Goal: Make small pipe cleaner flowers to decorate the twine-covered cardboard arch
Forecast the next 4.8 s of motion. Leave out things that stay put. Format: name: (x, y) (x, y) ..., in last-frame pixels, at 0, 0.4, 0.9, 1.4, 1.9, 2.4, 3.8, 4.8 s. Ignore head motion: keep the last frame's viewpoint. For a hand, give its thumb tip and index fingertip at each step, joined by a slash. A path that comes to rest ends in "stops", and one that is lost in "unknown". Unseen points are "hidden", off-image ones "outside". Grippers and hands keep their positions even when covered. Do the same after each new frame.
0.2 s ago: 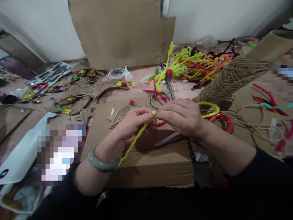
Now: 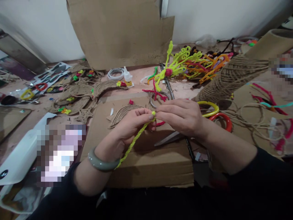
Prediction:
yellow pipe cleaner: (136, 137) (135, 140) (135, 144) (153, 135) (163, 139) (142, 135) (131, 143) (133, 140)
left hand: (159, 116)/(153, 119) (158, 115)/(155, 117) (152, 112)/(152, 112) (153, 108)/(151, 108) (152, 110)/(151, 107) (153, 113)/(152, 113) (158, 119)/(155, 121) (158, 116)/(155, 119)
right hand: (162, 118)/(153, 120) (159, 114)/(157, 116) (156, 111)/(158, 116) (154, 112)/(154, 114) (156, 116)/(156, 118) (157, 113)/(156, 114) (161, 116)/(158, 118) (160, 114)/(157, 117)

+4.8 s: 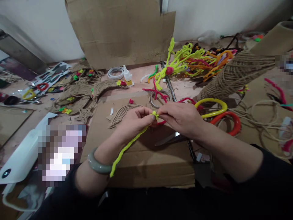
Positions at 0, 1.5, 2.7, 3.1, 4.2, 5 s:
yellow pipe cleaner: (133, 141) (156, 140) (154, 135) (149, 139) (138, 147) (140, 138)
left hand: (158, 116)/(155, 119) (155, 112)/(152, 113) (157, 113)/(154, 112) (157, 118)/(158, 119) (156, 118)/(158, 116) (155, 114)/(155, 113)
right hand: (160, 114)/(157, 117) (157, 112)/(158, 115) (155, 115)/(158, 113) (159, 116)/(156, 116) (159, 114)/(159, 113) (160, 112)/(156, 110)

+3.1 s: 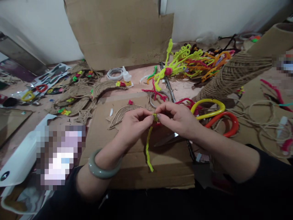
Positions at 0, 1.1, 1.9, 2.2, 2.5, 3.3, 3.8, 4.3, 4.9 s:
yellow pipe cleaner: (148, 139) (138, 148) (139, 138) (135, 145) (143, 145) (173, 126) (170, 90) (229, 119) (253, 125)
scissors with red and yellow handles: (190, 130) (190, 130) (190, 130) (190, 130) (190, 130) (187, 131) (211, 125) (215, 151) (227, 157)
left hand: (156, 119)/(157, 120) (155, 119)/(157, 116) (154, 115)/(154, 113) (154, 117)/(153, 110) (151, 120)/(155, 117) (144, 106)/(142, 106) (140, 102)/(138, 105) (165, 114)/(154, 114) (189, 122)/(181, 123)
right hand: (158, 116)/(156, 116) (158, 115)/(159, 113) (159, 113)/(155, 111) (158, 110)/(159, 114) (155, 117)/(155, 120) (202, 129)/(187, 119) (211, 134)/(199, 117) (209, 165)/(194, 136) (219, 168)/(208, 149)

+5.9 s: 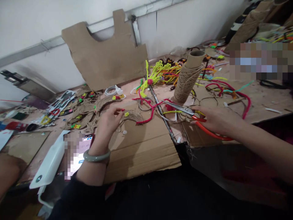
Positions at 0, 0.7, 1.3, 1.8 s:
yellow pipe cleaner: (171, 112) (173, 113) (154, 101) (146, 85)
scissors with red and yellow handles: (192, 115) (168, 133) stops
left hand: (124, 112)/(123, 111) (149, 122)/(149, 122) (152, 118)/(153, 122) (152, 118)/(154, 122)
right hand: (192, 122)/(191, 110) (179, 115)/(182, 116) (160, 99)/(157, 101) (151, 82)/(152, 84)

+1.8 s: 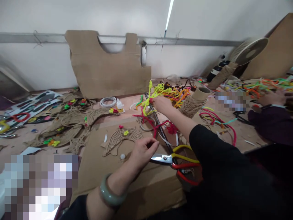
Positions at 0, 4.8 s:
yellow pipe cleaner: (147, 103) (156, 110)
left hand: (158, 143)/(158, 147) (135, 128)/(136, 130)

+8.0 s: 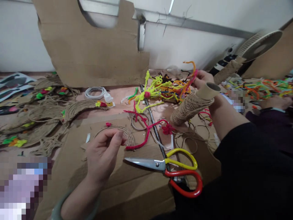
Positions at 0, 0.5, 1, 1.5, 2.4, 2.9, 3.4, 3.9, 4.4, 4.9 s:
orange pipe cleaner: (192, 77) (194, 75) (197, 66) (208, 47) (134, 131) (128, 131) (134, 131) (133, 133) (136, 135) (140, 123)
left hand: (120, 132)/(122, 136) (120, 133)/(122, 137) (122, 134)/(122, 138) (123, 133)/(124, 137) (118, 125)/(123, 124) (124, 128)/(128, 129) (139, 136)/(138, 133) (138, 137)/(138, 136) (137, 138)/(137, 140) (141, 143)/(139, 146)
right hand: (189, 78)/(188, 79) (189, 80)/(189, 76) (194, 65)/(191, 67) (208, 40)/(206, 41) (141, 142)/(140, 148) (138, 136)/(133, 131) (141, 133)/(139, 135) (143, 136)/(136, 134) (142, 138)/(137, 138) (151, 126)/(146, 127)

